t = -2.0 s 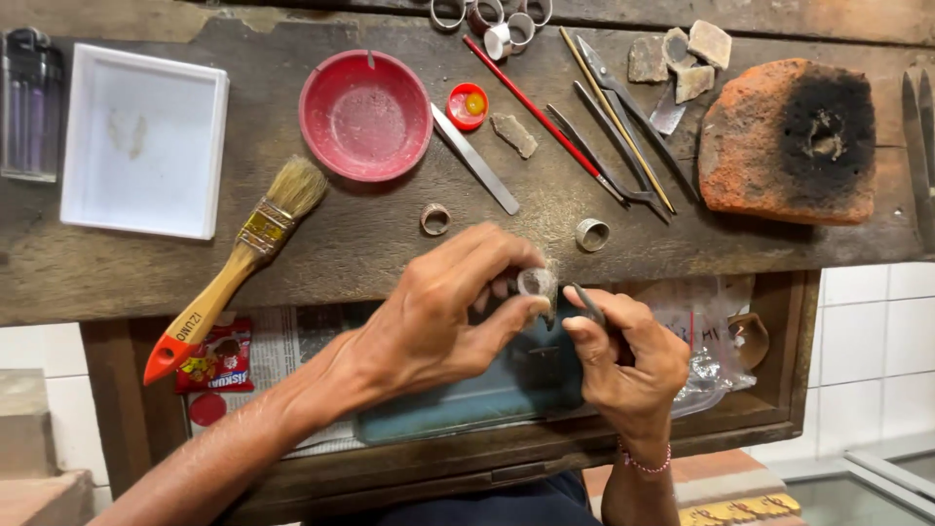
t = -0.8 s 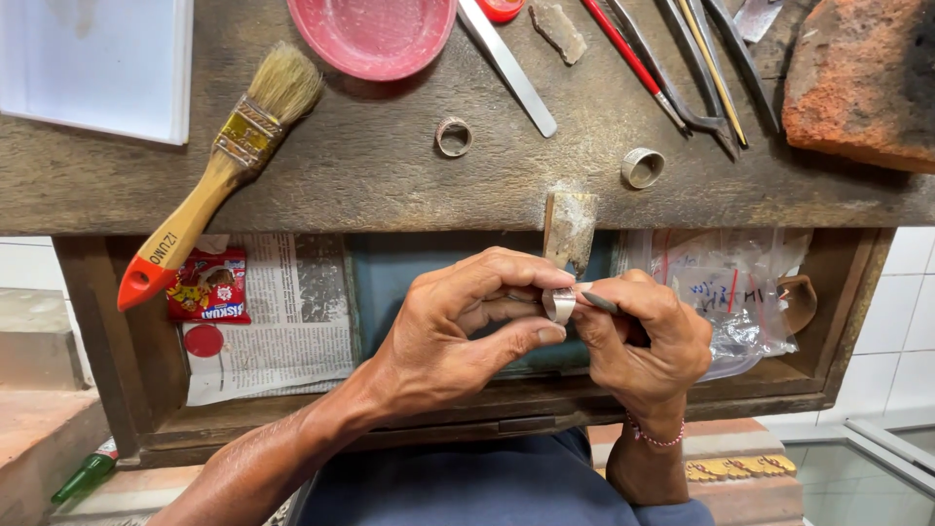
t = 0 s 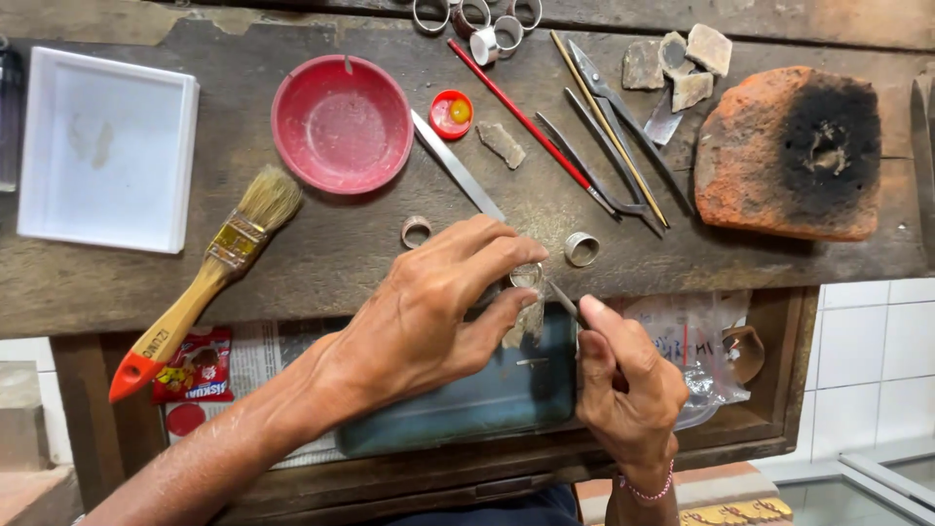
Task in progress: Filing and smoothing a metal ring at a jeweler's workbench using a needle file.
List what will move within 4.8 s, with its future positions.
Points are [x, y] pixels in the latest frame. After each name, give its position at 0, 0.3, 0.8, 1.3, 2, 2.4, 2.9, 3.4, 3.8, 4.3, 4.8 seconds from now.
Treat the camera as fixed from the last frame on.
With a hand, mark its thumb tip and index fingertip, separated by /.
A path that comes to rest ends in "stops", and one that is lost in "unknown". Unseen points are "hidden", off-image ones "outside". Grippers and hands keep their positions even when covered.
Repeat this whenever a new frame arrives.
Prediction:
needle file: [567, 302] [548, 293] [551, 295] [548, 302] [542, 296] [534, 287] [545, 297] [534, 288] [545, 301] [539, 296] [534, 286]
left hand: [531, 290]/[539, 259] [533, 291]/[532, 260] [528, 284]/[523, 263] [533, 280]/[531, 263] [530, 291]/[517, 278] [529, 287]/[525, 269] [528, 288]/[523, 274] [530, 286]/[525, 266] [527, 287]/[518, 270] [523, 288]/[522, 272] [523, 289]/[516, 276]
right hand: [590, 341]/[598, 310] [589, 333]/[571, 308] [608, 327]/[573, 305] [590, 339]/[568, 309] [602, 322]/[561, 304] [595, 313]/[553, 295] [614, 324]/[563, 305] [598, 315]/[557, 297] [605, 328]/[563, 310] [594, 330]/[559, 310] [599, 312]/[553, 295]

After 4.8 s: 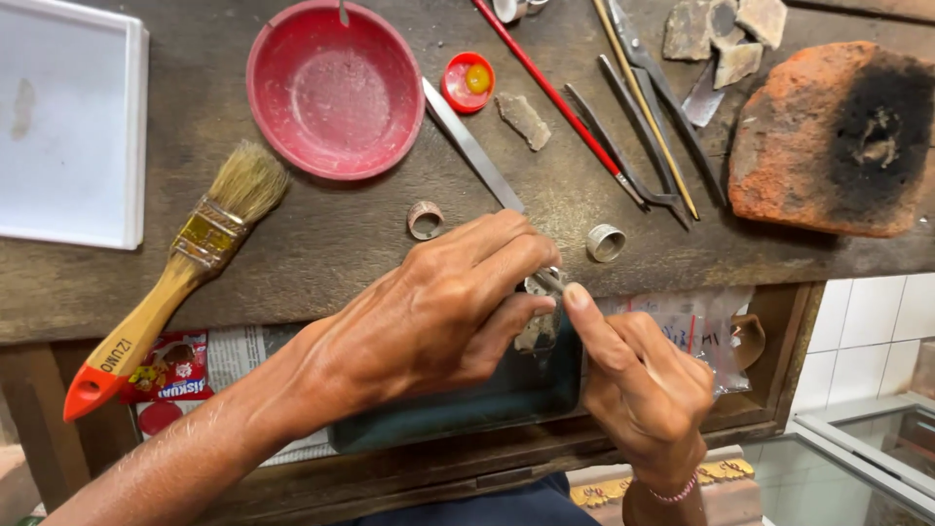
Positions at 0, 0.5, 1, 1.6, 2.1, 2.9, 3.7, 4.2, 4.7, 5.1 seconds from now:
needle file: [552, 283] [557, 294] [554, 286] [558, 290] [558, 291] [555, 289] [586, 285] [577, 276] stops
wide silver ring: [544, 281] [540, 279] [541, 277] [546, 278] [546, 277] [542, 276] [552, 329] [559, 372] [545, 369] [544, 371]
left hand: [550, 297]/[543, 282] [550, 294]/[543, 279] [550, 292]/[545, 271] [555, 296]/[544, 268] [551, 292]/[543, 269] [554, 292]/[535, 275] [568, 360]/[560, 308] [559, 410]/[568, 350] [543, 395]/[553, 349] [540, 395]/[552, 352]
right hand: [622, 314]/[575, 296] [613, 335]/[579, 310] [609, 320]/[576, 298] [606, 330]/[582, 306] [603, 327]/[579, 305] [576, 318]/[577, 280] [604, 309]/[616, 281] [599, 302]/[604, 272] stops

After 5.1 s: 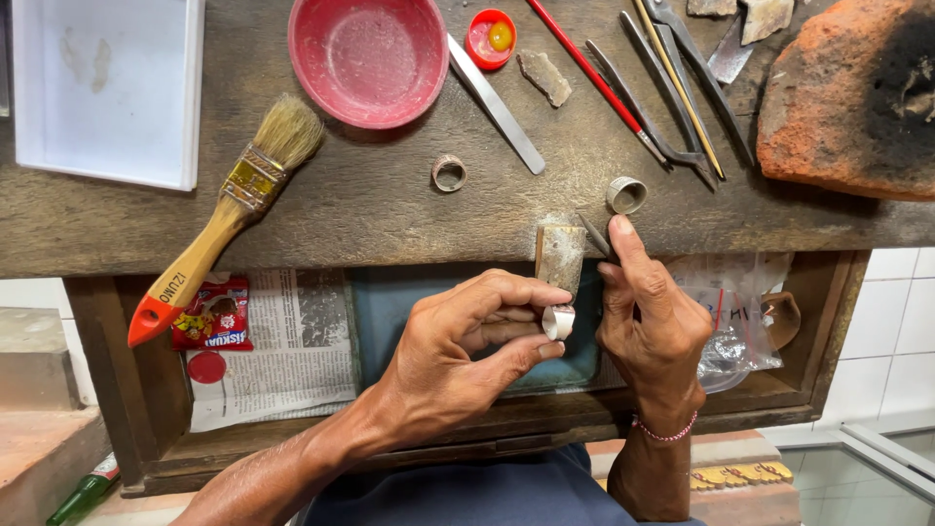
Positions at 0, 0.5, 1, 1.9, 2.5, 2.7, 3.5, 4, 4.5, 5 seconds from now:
needle file: [596, 237] [600, 272] [584, 338] [554, 351] [598, 293] [588, 292] [573, 288] [561, 288] stops
wide silver ring: [558, 321] [560, 324] [556, 329] [555, 329] [543, 314] [544, 313] [543, 318] [524, 295] [507, 279] [465, 226]
left hand: [553, 345]/[565, 303] [551, 347]/[569, 300] [516, 334]/[566, 309] [548, 364]/[560, 314] [543, 347]/[553, 295] [545, 345]/[552, 294] [546, 354]/[554, 301] [524, 328]/[533, 279] [518, 293]/[517, 261] [466, 247]/[471, 203]
right hand: [611, 266]/[623, 232] [613, 296]/[622, 265] [569, 345]/[590, 325] [544, 345]/[564, 336] [593, 308]/[601, 288] [588, 309]/[593, 287] [579, 307]/[591, 288] [576, 314]/[590, 289] [583, 310]/[594, 287] [587, 314]/[591, 290]

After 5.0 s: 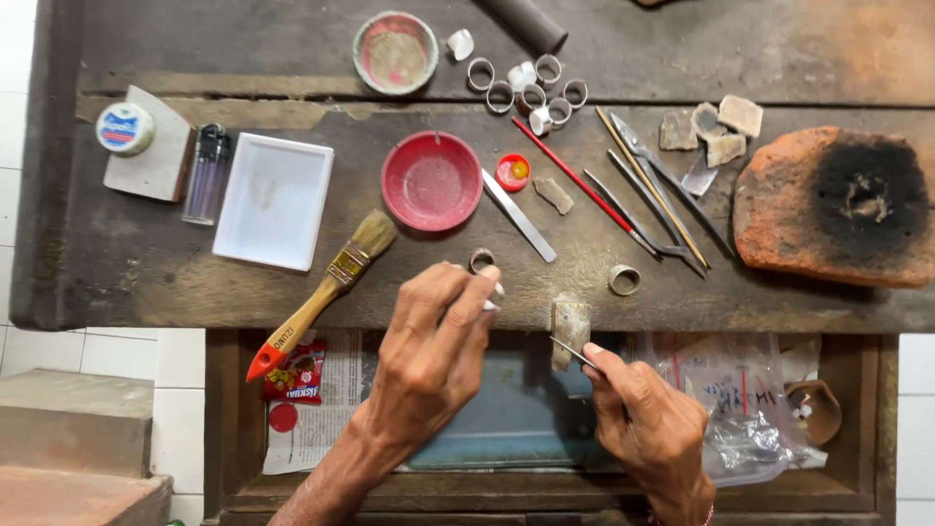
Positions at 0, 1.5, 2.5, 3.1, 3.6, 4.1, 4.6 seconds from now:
needle file: [574, 352] [582, 362] [579, 354] [580, 354] [578, 353] [591, 363] [580, 395]
wide silver ring: [492, 297] [463, 276] stops
wide silver ring: [460, 44] hidden hidden hidden hidden hidden [579, 431]
thin red paintbrush: [584, 187] [584, 187] [593, 202] [620, 242] stops
straight steel tweezers: [519, 218] [519, 218] [519, 218] [522, 246] [506, 242] stops
silver ring: [574, 94] [574, 94] [575, 99] [607, 126] stops
silver ring: [548, 69] [548, 69] [559, 79] [581, 142] stops
silver ring: [558, 110] [558, 110] hidden [588, 168] stops
silver ring: [533, 96] hidden hidden hidden [553, 156] [559, 164] [559, 164]
left hand: [489, 308]/[490, 274] [549, 57]/[514, 45] [568, 102]/[571, 65] [572, 153]/[600, 127] [553, 136]/[601, 118] [568, 175]/[570, 138] [574, 407]/[590, 393]
right hand: [593, 372]/[593, 350] [602, 387]/[610, 357] [601, 379]/[605, 352] [606, 380]/[608, 352] [606, 378]/[607, 353] [612, 386]/[613, 358] [575, 427]/[591, 401]

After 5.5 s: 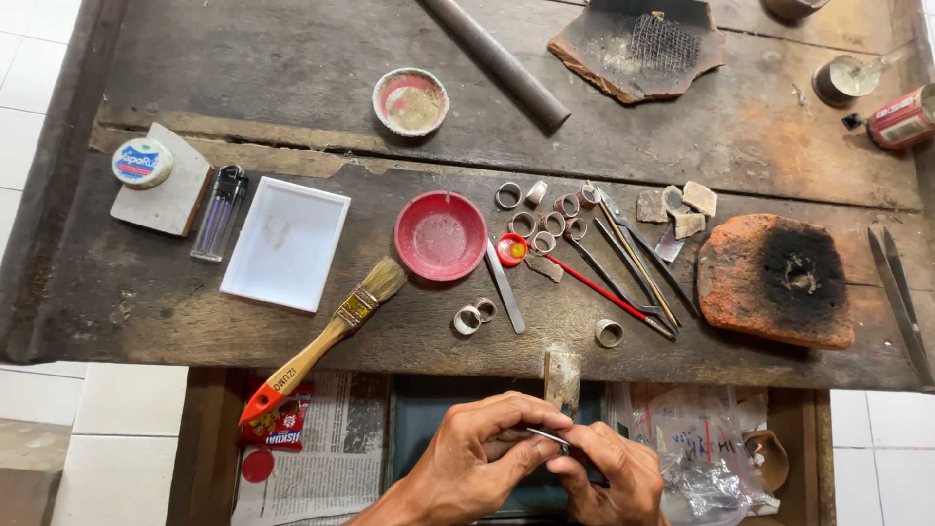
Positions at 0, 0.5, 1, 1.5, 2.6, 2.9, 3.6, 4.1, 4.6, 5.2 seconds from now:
needle file: [549, 435] [548, 433] [547, 434] [546, 437] [557, 441] [564, 450] [564, 434] stops
wide silver ring: hidden hidden hidden [555, 445] [550, 444] [558, 452] [569, 441] stops
left hand: [555, 447]/[567, 428] [555, 443]/[566, 425] [554, 443]/[566, 424] [543, 450]/[564, 425] [558, 466]/[569, 427] [559, 470]/[570, 431] [502, 340]/[506, 308] [489, 336]/[505, 305] [507, 318]/[528, 284] [524, 226]/[550, 191]
right hand: [559, 468]/[568, 429] [555, 463]/[568, 428] [556, 464]/[569, 428] [558, 463]/[569, 427] [571, 463]/[575, 431] [573, 466]/[578, 439] [572, 452]/[586, 424] [575, 452]/[592, 425] [574, 452]/[586, 426] [573, 447]/[586, 421]

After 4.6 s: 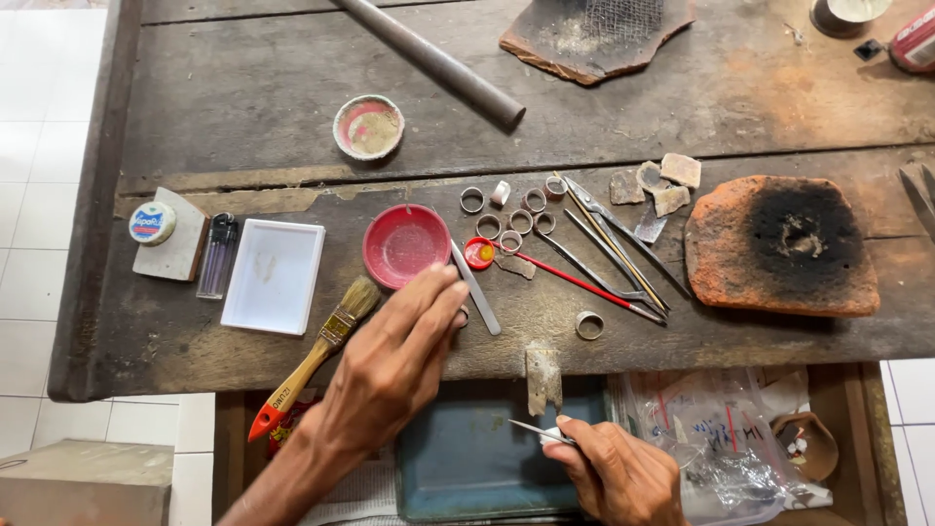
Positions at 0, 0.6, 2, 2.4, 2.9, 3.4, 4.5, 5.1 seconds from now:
needle file: [538, 431] [540, 426] [538, 426] [539, 423] [541, 425] [590, 448] [562, 446] [546, 439]
wide silver ring: [552, 437] [553, 433] [554, 429] [553, 428] [555, 427] [582, 437] [550, 455] [545, 450]
left hand: [453, 323]/[464, 288] [483, 228]/[500, 190] [515, 245]/[522, 206] [529, 244]/[528, 202] [538, 221]/[531, 209] [570, 315]/[574, 301] [540, 466]/[546, 447] [537, 467]/[534, 459]
right hand: [553, 449]/[564, 422] [553, 444]/[565, 416] [553, 442]/[567, 416] [554, 442]/[568, 415] [555, 445]/[569, 415] [591, 459]/[606, 432] [565, 463]/[567, 439] [555, 469]/[555, 434]

